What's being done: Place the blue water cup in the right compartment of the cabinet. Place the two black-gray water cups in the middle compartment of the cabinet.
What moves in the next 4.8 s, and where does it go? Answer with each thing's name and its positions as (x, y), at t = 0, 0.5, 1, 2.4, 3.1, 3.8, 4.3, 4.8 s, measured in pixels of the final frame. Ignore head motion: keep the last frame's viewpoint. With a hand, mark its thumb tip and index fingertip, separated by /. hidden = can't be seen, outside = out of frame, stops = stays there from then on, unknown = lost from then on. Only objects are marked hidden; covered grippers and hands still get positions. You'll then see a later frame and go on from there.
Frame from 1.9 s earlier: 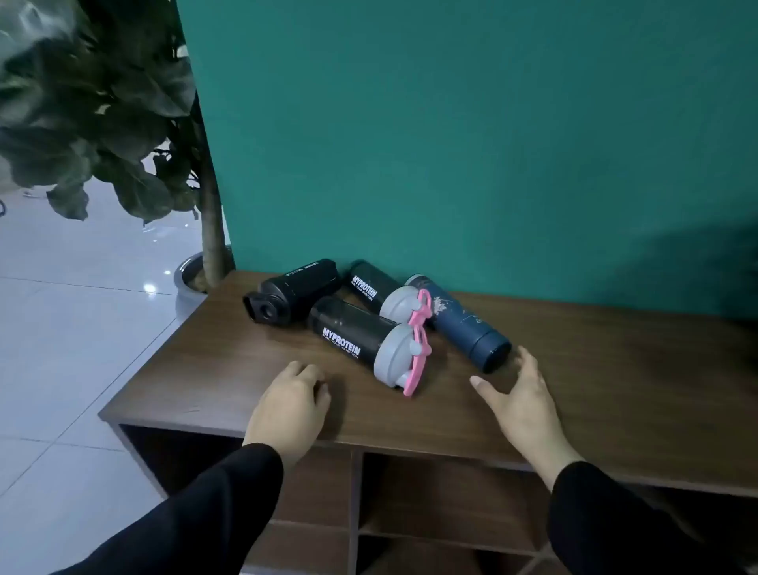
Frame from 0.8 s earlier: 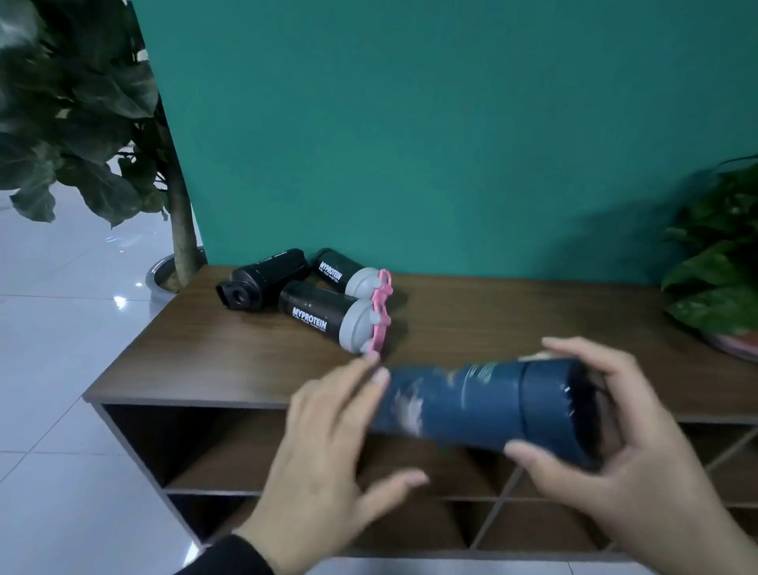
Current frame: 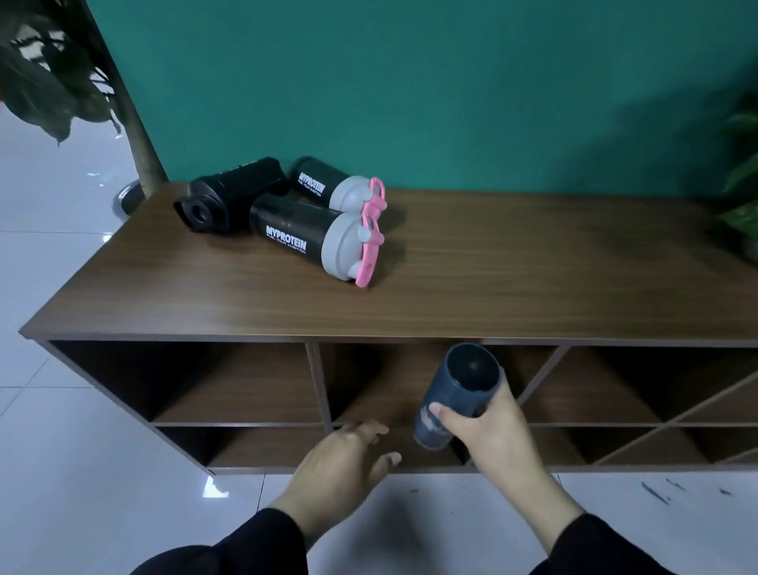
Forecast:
blue water cup: (455, 395) (468, 389) (475, 371) (474, 370) (456, 374) stops
black-gray shaker cup with pink cap: (314, 235) (314, 235) (314, 235) (314, 235) (314, 235) (325, 279) (395, 433) (381, 383)
left hand: (400, 451)/(391, 420) (401, 426)/(396, 407) (395, 414)/(389, 397) (390, 408)/(384, 392) (318, 370)/(318, 399) (204, 349)/(226, 339) (331, 404)/(347, 423) (342, 400)/(344, 406)
right hand: (426, 413)/(458, 368) (442, 402)/(474, 362) (457, 357)/(494, 342) (465, 366)/(488, 350) (355, 277)/(395, 247) (325, 317)/(390, 227) (383, 483)/(435, 413) (358, 394)/(398, 347)

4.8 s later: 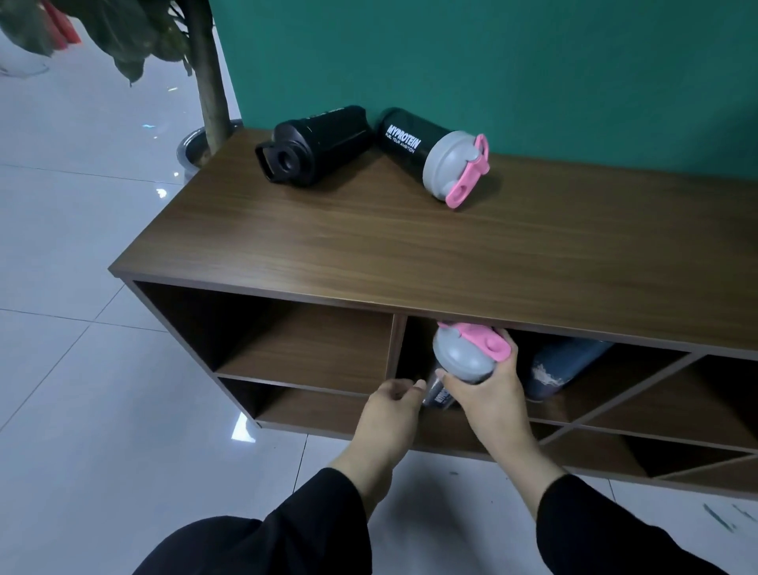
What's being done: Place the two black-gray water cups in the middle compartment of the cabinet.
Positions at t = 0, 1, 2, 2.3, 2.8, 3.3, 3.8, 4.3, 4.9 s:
black-gray shaker cup with pink cap: (459, 365) (459, 348) stops
black-gray shaker cup with pink cap: (431, 154) (431, 154) (433, 156) (414, 227) (351, 392) (325, 343) (338, 335) stops
left hand: (422, 379)/(417, 385) (359, 318)/(376, 335) (306, 294)/(332, 312) (394, 367)/(341, 288) (376, 439)/(330, 356) (347, 376)/(310, 322) (350, 348)/(328, 304) (341, 357)/(319, 317) (291, 237)/(278, 222)
right hand: (435, 374)/(483, 329) (423, 388)/(461, 425) (436, 154)/(496, 137) (418, 284)/(531, 152) (315, 479)/(371, 345) (315, 365)/(356, 314) (327, 347)/(360, 305) unknown

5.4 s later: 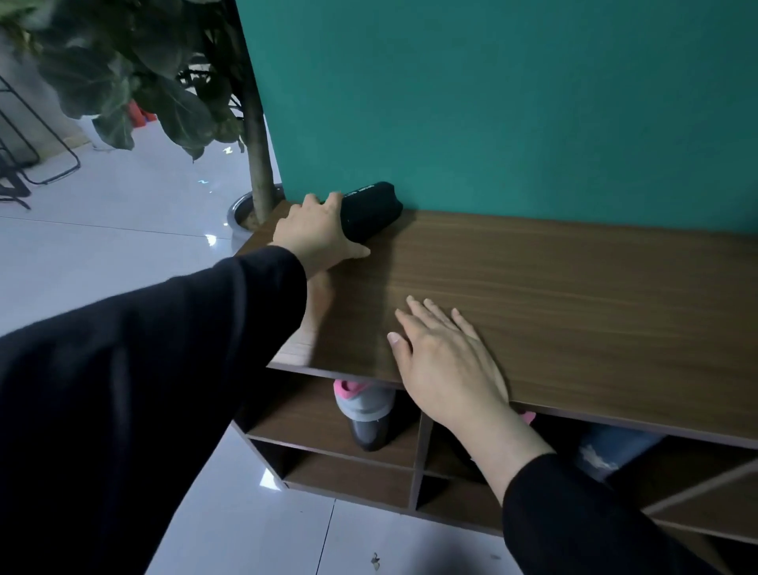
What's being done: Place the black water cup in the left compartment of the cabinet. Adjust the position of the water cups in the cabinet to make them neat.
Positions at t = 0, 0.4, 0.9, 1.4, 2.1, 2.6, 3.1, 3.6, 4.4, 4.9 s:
black water cup: (358, 213) (347, 215) (253, 454) (242, 475) (281, 405) (281, 399) (279, 396) stops
left hand: (369, 252)/(335, 201) (342, 255)/(325, 204) (168, 494)/(262, 411) (248, 490)/(204, 435) (298, 394)/(277, 355) (296, 397)/(276, 355) (230, 371)/(267, 374) (225, 386)/(257, 378) (346, 424)/(357, 395) (346, 427)/(351, 395)
right hand: (394, 329)/(398, 301) (385, 330)/(410, 275) (237, 535)/(225, 407) (233, 540)/(249, 465) (353, 516)/(352, 476) (349, 507)/(346, 472) (277, 440)/(307, 403) (277, 418)/(308, 384) (358, 445)/(390, 410) (371, 435)/(387, 408)

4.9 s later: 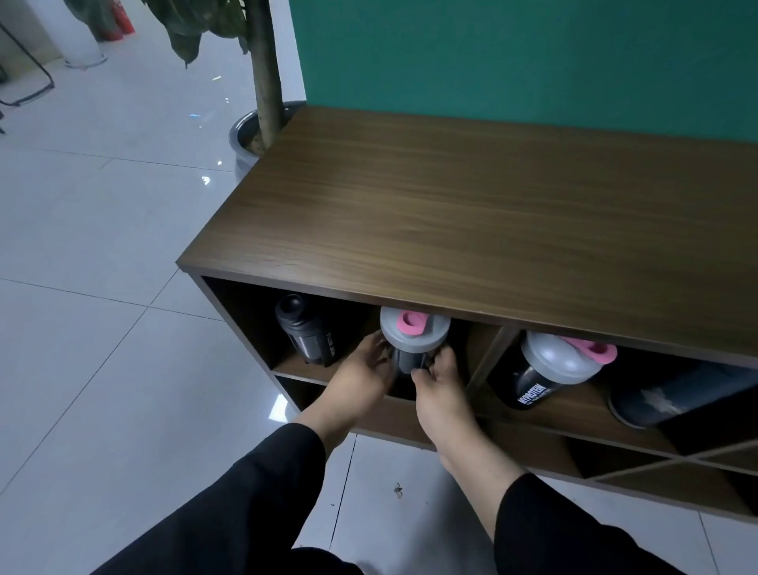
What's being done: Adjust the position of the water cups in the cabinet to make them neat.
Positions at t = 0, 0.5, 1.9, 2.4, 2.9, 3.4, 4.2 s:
black-gray shaker cup with pink cap: (551, 368) (551, 368) (536, 372) stops
left hand: (390, 364)/(392, 330) (484, 465)/(478, 477) (541, 393)/(519, 381) (543, 416)/(530, 416) (545, 421)/(527, 418) (540, 413)/(523, 408) (542, 407)/(521, 381)
right hand: (414, 373)/(427, 346) (528, 465)/(533, 501) (571, 409)/(568, 375) (650, 413)/(692, 412) (627, 409)/(677, 390) (623, 410)/(653, 393) (556, 412)/(564, 371)

